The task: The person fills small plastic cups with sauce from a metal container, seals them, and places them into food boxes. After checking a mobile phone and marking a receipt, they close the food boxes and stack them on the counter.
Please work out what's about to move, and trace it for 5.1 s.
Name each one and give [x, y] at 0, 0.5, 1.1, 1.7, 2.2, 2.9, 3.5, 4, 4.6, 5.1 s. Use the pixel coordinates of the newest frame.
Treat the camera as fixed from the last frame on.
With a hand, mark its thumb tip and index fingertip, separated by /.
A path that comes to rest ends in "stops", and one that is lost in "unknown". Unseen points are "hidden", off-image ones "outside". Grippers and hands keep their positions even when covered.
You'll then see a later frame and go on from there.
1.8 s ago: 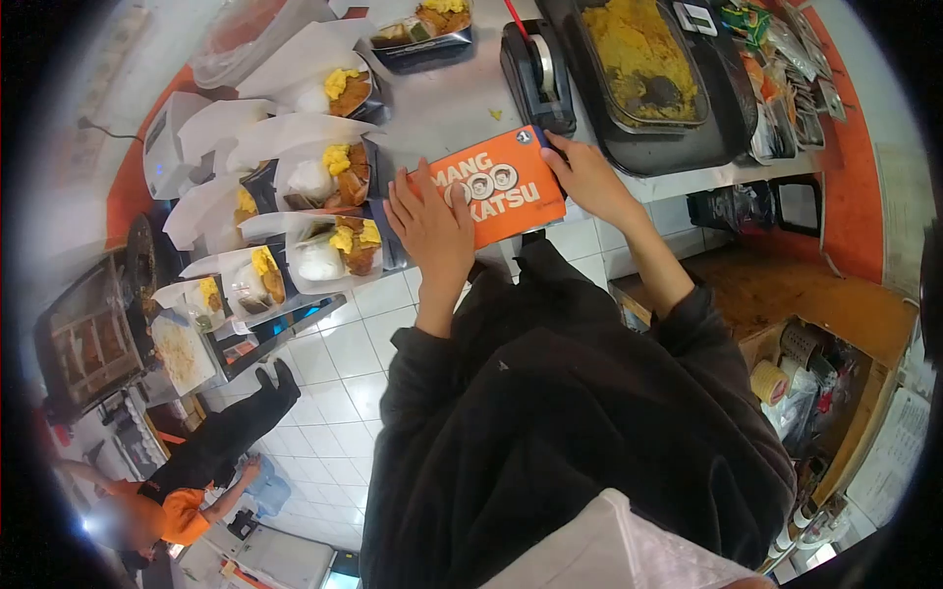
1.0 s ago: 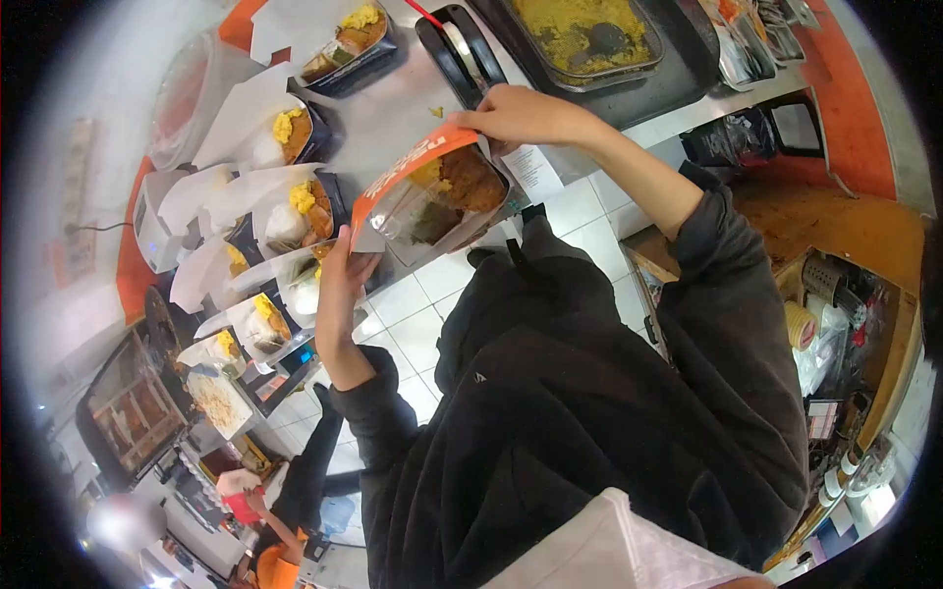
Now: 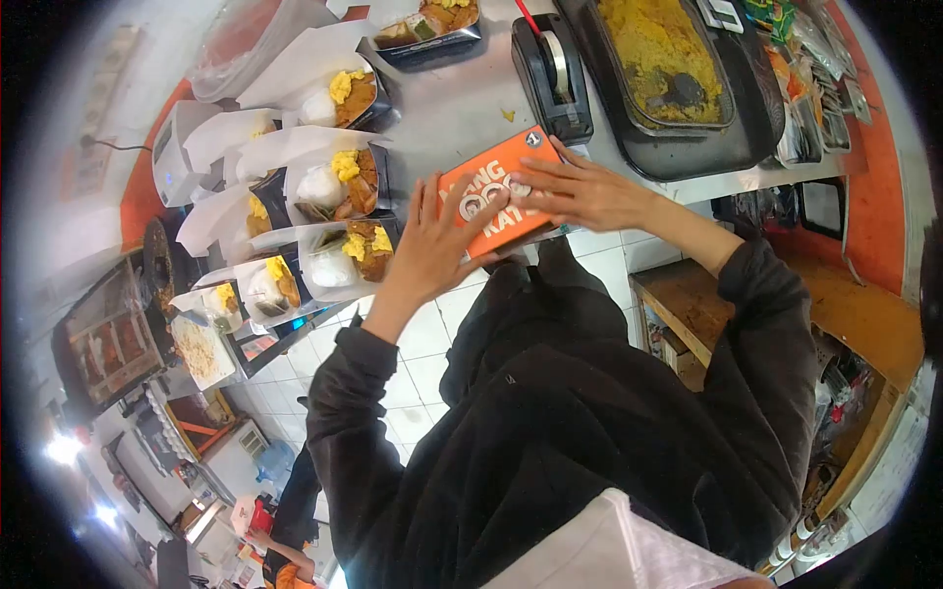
orange Mang Katsu food box: [498, 193] [493, 200] [497, 201] [496, 193] [466, 201] [469, 212] [604, 273] [725, 391] [771, 424] [761, 413]
left hand: [490, 250]/[502, 192] [491, 249]/[507, 196] [489, 245]/[501, 194] [496, 261]/[506, 207] [423, 233]/[432, 218] [426, 246]/[433, 225] [557, 294]/[557, 260] [751, 382]/[757, 359] [768, 382]/[791, 342] [465, 257]/[456, 219]
right hand: [554, 208]/[515, 190] [572, 106]/[565, 114] [514, 241]/[507, 229] [538, 238]/[537, 208] [537, 233]/[542, 205] [561, 217]/[564, 178] [692, 331]/[716, 295] [730, 430]/[728, 422] [780, 421]/[791, 418] [738, 202]/[721, 204]

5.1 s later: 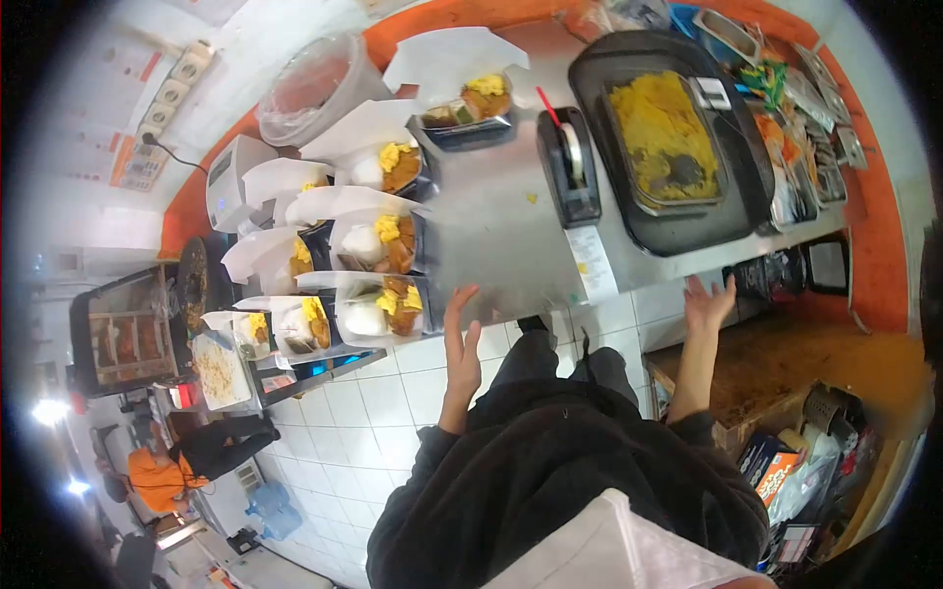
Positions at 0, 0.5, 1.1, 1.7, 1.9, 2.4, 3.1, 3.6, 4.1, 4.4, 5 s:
red pen: [547, 106] [547, 106] hidden hidden hidden hidden hidden [548, 92] [617, 286] [586, 298] [585, 300]
left hand: [486, 313]/[481, 282] [437, 300]/[438, 280] [355, 355]/[349, 341] [278, 321]/[263, 302] [282, 326]/[268, 311] [275, 315]/[258, 300] [265, 310]/[247, 300] [321, 297]/[308, 284] [565, 275]/[565, 252] [542, 284]/[544, 267] [554, 288]/[546, 264]
right hand: [732, 268]/[719, 274] [446, 177]/[438, 169] [315, 90]/[315, 88] [330, 84]/[336, 77] [333, 82]/[336, 78] [228, 134]/[237, 128] [241, 160]/[225, 157] [541, 96]/[561, 93] [614, 276]/[617, 275] [584, 291]/[584, 284] [582, 292]/[581, 285]

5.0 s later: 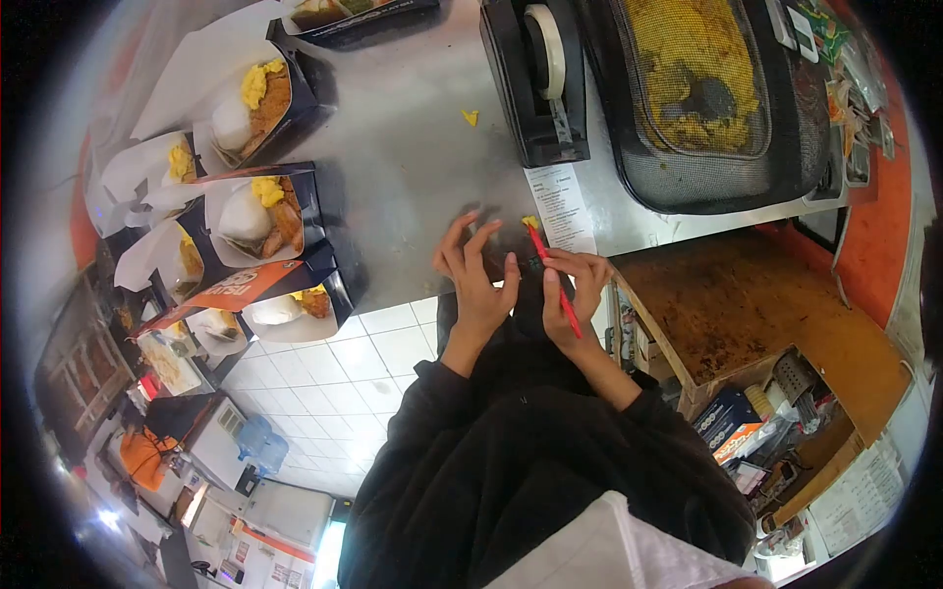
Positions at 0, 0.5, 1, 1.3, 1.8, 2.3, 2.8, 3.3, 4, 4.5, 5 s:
red pen: [554, 280] [572, 282] [593, 264] [586, 264] [579, 271] [620, 251] [616, 252] [618, 255] [605, 251] [644, 240] outside
left hand: [509, 250]/[497, 221] [516, 249]/[503, 221] [545, 234]/[534, 199] stops
right hand: [550, 266]/[549, 257] [569, 264]/[565, 250] [562, 234]/[577, 235] [558, 233]/[571, 237] [556, 235]/[569, 238] [583, 230]/[599, 230] [580, 231]/[594, 231] [581, 236]/[595, 234] [567, 227]/[584, 226] [607, 200]/[620, 206] outside

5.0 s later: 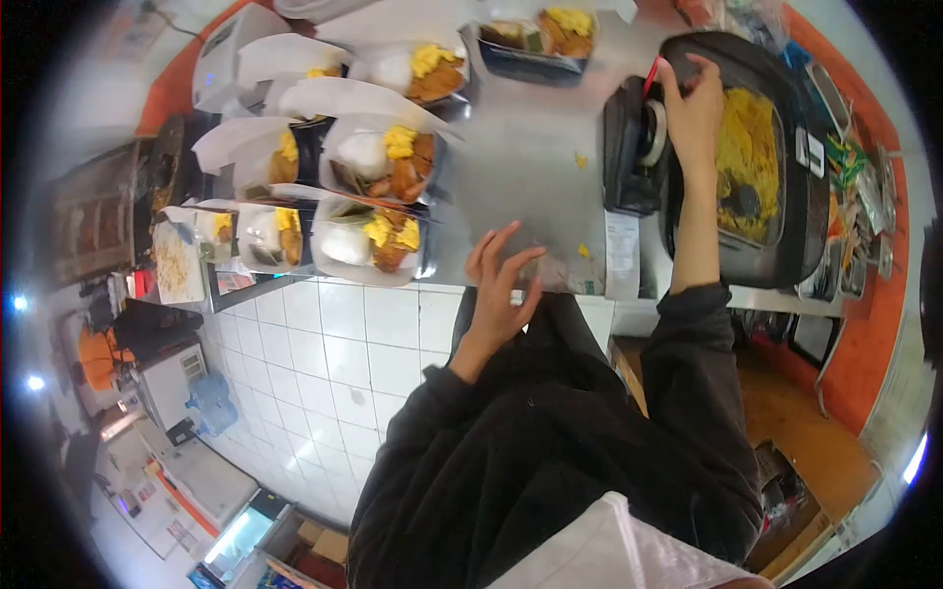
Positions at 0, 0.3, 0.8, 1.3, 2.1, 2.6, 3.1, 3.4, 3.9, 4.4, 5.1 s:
orange Mang Katsu food box: [535, 41] [534, 43] [568, 19] [658, 121] [582, 271] [539, 265] [529, 263] [536, 265] [549, 249] [528, 266] [536, 251]
left hand: [537, 277]/[539, 248] [427, 279]/[430, 267] [352, 275]/[355, 265] [329, 278]/[339, 288] [416, 296]/[427, 291] [500, 233]/[514, 213] [507, 256]/[487, 214] [487, 248]/[478, 223] [488, 253]/[488, 238] [507, 307]/[538, 244] [528, 306]/[554, 247]
right hand: [659, 60]/[675, 64] [591, 34]/[601, 38] [627, 2]/[637, 10] [766, 152]/[760, 167] [639, 314]/[639, 313] [638, 273]/[628, 269] [587, 265]/[618, 244] [597, 258]/[596, 251] [614, 241]/[615, 232] [563, 287]/[560, 240] [580, 284]/[573, 249]

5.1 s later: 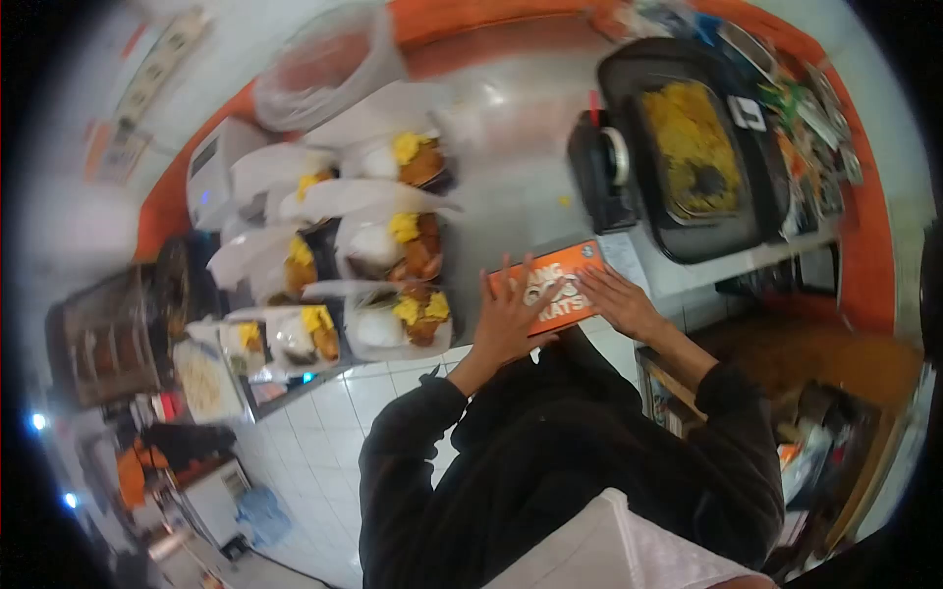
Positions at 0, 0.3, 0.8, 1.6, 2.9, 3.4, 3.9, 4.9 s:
orange Mang Katsu food box: [398, 320] [398, 320] [398, 320] [398, 320] [537, 287] [535, 293] [538, 290] [538, 284]
left hand: [557, 338]/[564, 280] [555, 325]/[566, 280] [553, 325]/[564, 280] [544, 323]/[547, 276] [471, 309]/[453, 297] [523, 291]/[499, 257] [471, 298]/[461, 274] [520, 325]/[543, 271]
right hand: [595, 304]/[580, 277] [631, 202]/[626, 201] [637, 231]/[639, 233] [564, 322]/[563, 294] [610, 265]/[615, 276] [615, 259]/[616, 235] [597, 246]/[598, 247] [586, 291]/[558, 274]

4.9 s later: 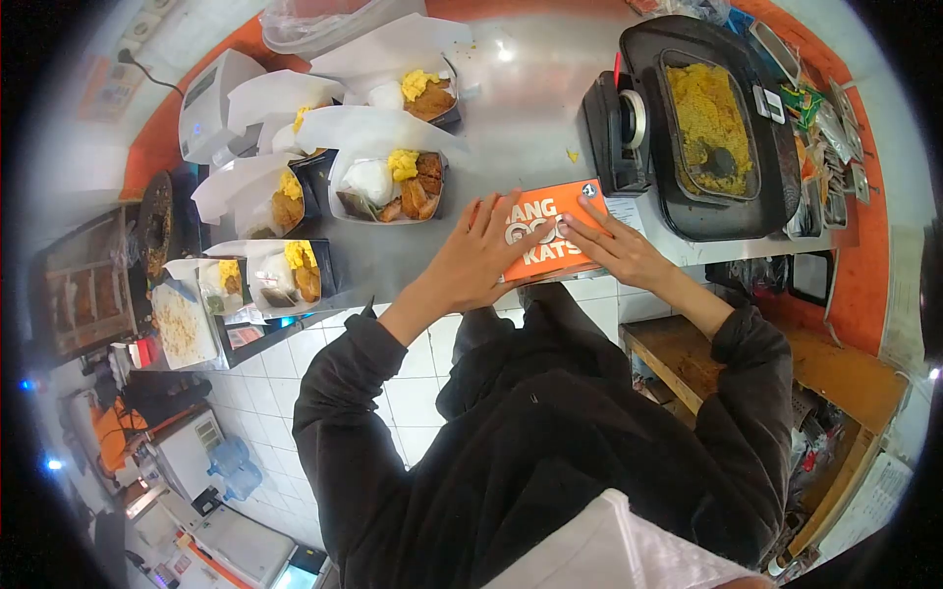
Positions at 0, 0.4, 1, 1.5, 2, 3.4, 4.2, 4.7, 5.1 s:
orange Mang Katsu food box: [542, 233] [541, 234] [550, 241] [545, 241] [546, 242] [526, 51] stops
orange Mang Katsu food box: [387, 184] [387, 184] [387, 184] [387, 184] [387, 184] [390, 184] [453, 206] [459, 217] [465, 221]
left hand: [518, 275]/[551, 219] [536, 283]/[562, 231] [543, 287]/[566, 240] [547, 285]/[564, 233] [536, 281]/[520, 221] [325, 120]/[320, 91] [394, 212]/[375, 188] [367, 208]/[380, 210] [410, 222]/[399, 188]
right hand: [590, 247]/[565, 224] [589, 271]/[566, 244] [644, 186]/[649, 195] [569, 281]/[566, 264] [599, 271]/[611, 240] [443, 177]/[467, 191] [484, 194]/[498, 177] [482, 174]/[496, 190] [476, 216]/[483, 178]

